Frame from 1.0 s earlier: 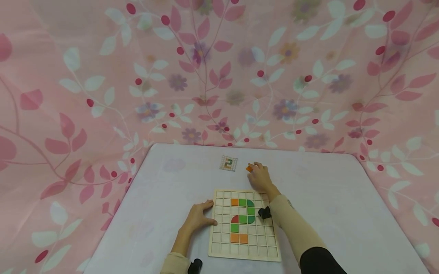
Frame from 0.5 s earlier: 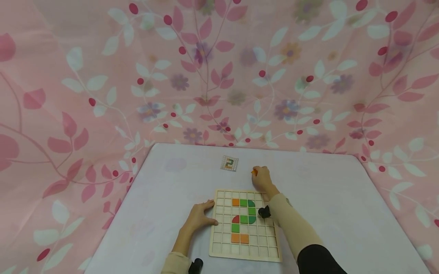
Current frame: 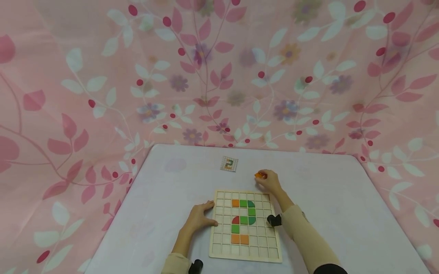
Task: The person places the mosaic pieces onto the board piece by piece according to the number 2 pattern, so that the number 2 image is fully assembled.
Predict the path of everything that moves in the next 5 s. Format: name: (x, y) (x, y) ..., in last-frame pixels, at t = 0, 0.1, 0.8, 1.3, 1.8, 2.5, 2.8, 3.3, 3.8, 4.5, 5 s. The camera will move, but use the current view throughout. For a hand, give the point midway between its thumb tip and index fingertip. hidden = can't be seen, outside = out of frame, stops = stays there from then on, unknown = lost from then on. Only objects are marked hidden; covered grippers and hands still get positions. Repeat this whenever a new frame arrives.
orange square mosaic tile: (259, 175) (260, 178) (262, 217) (254, 234) (252, 241) stops
right hand: (256, 177) (258, 180) (260, 220) (252, 238) (247, 243) (247, 245) (247, 245) (246, 245) (247, 243) stops

